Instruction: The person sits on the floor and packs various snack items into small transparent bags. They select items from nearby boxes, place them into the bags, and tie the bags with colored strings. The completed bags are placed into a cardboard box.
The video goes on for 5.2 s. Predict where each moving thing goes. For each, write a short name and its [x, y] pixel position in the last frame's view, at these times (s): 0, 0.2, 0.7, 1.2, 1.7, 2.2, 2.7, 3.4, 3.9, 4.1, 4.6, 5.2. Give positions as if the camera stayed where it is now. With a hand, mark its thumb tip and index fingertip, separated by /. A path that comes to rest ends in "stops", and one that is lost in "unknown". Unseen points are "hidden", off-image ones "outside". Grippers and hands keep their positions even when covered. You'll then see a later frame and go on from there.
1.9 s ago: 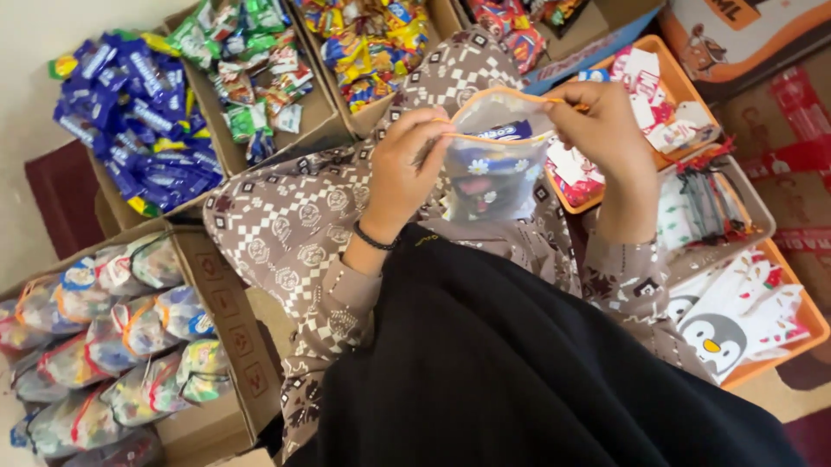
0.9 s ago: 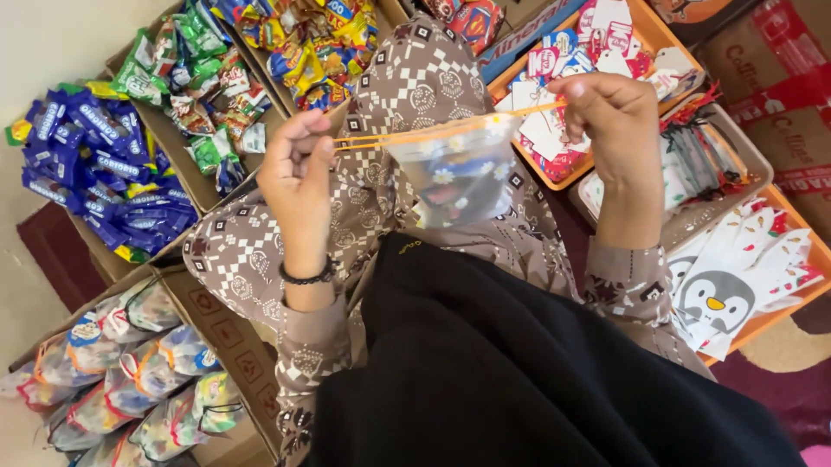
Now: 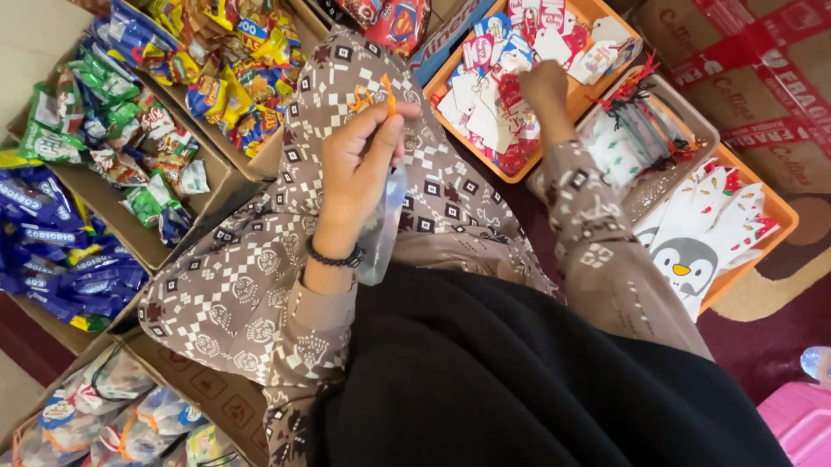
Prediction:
daisy-print snack bag with orange drawstring: [383, 223] [387, 220] [396, 223] [390, 265] [327, 253] [352, 227] [340, 242] [221, 262] [248, 311] [245, 304] [250, 329] [262, 345]
small red and white gift tag: hidden hidden [539, 68] [542, 73] [463, 137] [400, 188] [359, 203] [303, 224] [273, 279] [277, 277] [263, 301] hidden
left hand: [396, 119]/[417, 112] [397, 126]/[415, 113] [415, 122]/[426, 101] [411, 142]/[418, 113] [406, 178]/[414, 160] [347, 127]/[350, 174] [313, 160]/[336, 153] [83, 317]/[103, 302] [122, 314]/[118, 292] [149, 301]/[114, 284] [207, 295]/[139, 279] [207, 288]/[221, 290]
right hand: [523, 73]/[528, 84] [518, 78]/[525, 83] [538, 75]/[534, 79] [555, 80]/[560, 58] [424, 163]/[407, 139] [425, 175]/[403, 164] [413, 192]/[399, 177] [382, 147]/[375, 157] [240, 197]/[254, 214] [219, 208]/[201, 203] [170, 258]/[156, 263] [228, 270]/[219, 277]

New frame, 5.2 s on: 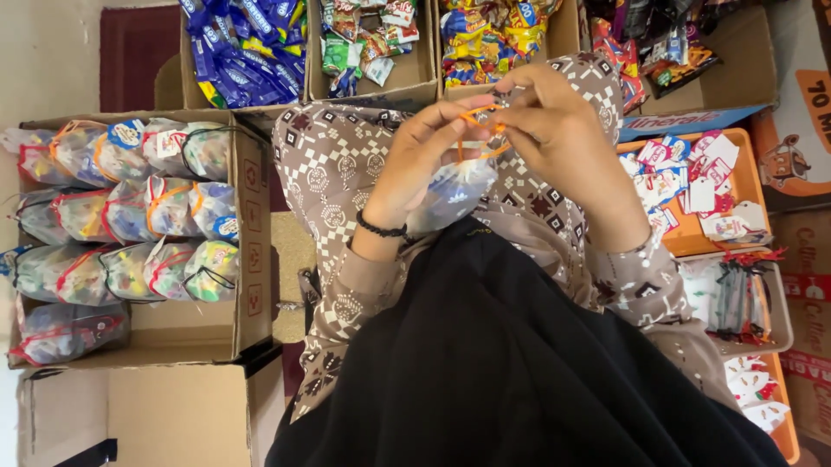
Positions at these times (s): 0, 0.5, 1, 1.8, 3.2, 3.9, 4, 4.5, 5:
daisy-print snack bag with orange drawstring: [452, 192] [457, 165] [454, 165] [455, 167] [140, 317] [97, 345] [105, 333] [105, 333] hidden
small red and white gift tag: hidden hidden [499, 164] [486, 154] [111, 288] [78, 317] [86, 306] [86, 306] hidden
left hand: [466, 121]/[475, 130] [447, 127]/[451, 115] [390, 108]/[395, 96] [449, 164]/[439, 139] [94, 337]/[93, 336] [115, 292]/[78, 297] [127, 257]/[83, 256] [402, 108]/[394, 85] [627, 99]/[641, 81]
right hand: [502, 119]/[489, 118] [526, 107]/[520, 102] [538, 99]/[531, 99] [556, 80]/[548, 78] [427, 120]/[417, 118] [425, 126]/[417, 117] [434, 113]/[433, 105] [561, 48]/[570, 49] [675, 68]/[702, 71]

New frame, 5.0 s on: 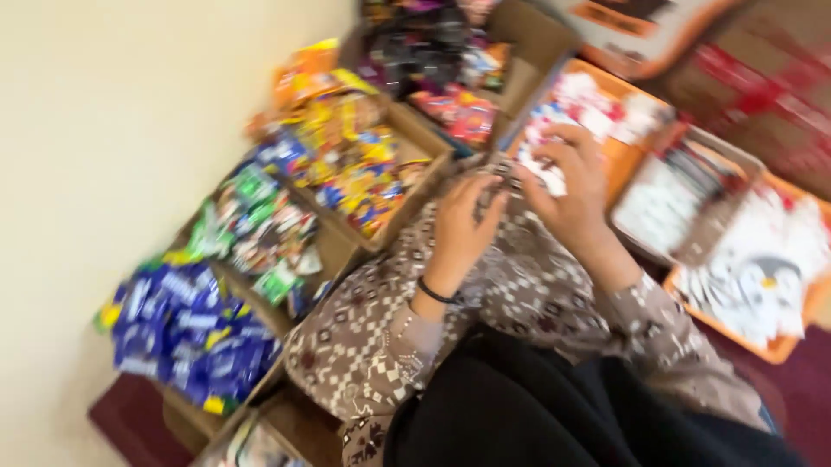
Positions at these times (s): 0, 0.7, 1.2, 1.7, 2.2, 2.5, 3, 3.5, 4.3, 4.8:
green-patterned translucent bag with black drawstring: [660, 201] [660, 201] [660, 201] [660, 201] [660, 201] [671, 202] [682, 137] [587, 129] [571, 113] [482, 97]
left hand: [506, 194]/[502, 176] [696, 199]/[690, 197] [636, 196]/[635, 190] [626, 217]/[630, 200] [612, 220]/[613, 209] [596, 208]/[614, 200] [618, 181]/[623, 172] [561, 153]/[561, 139] [526, 134]/[549, 113] [439, 130]/[453, 102]
right hand: [518, 166]/[536, 153] [767, 199]/[781, 187] [785, 206]/[798, 197] [689, 192]/[694, 177] [672, 188]/[677, 183] [706, 189]/[699, 192] [712, 148]/[714, 143] [594, 179]/[595, 153] [577, 170]/[575, 160] [568, 126]/[567, 111]

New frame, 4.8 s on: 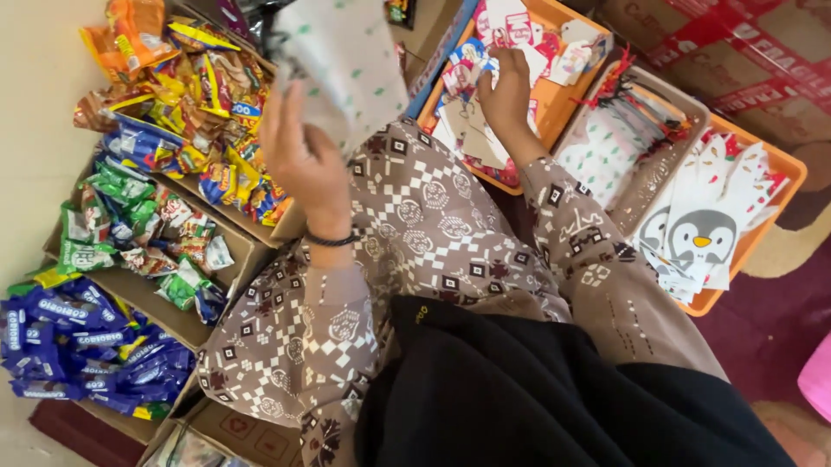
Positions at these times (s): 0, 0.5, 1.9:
green-patterned translucent bag with black drawstring: [340, 67] [236, 89] [230, 163]
left hand: [295, 116]/[294, 83] [260, 133]/[198, 114] [272, 184]/[191, 172]
right hand: [491, 70]/[489, 49] [404, 41]/[408, 20] [416, 210]/[407, 188]

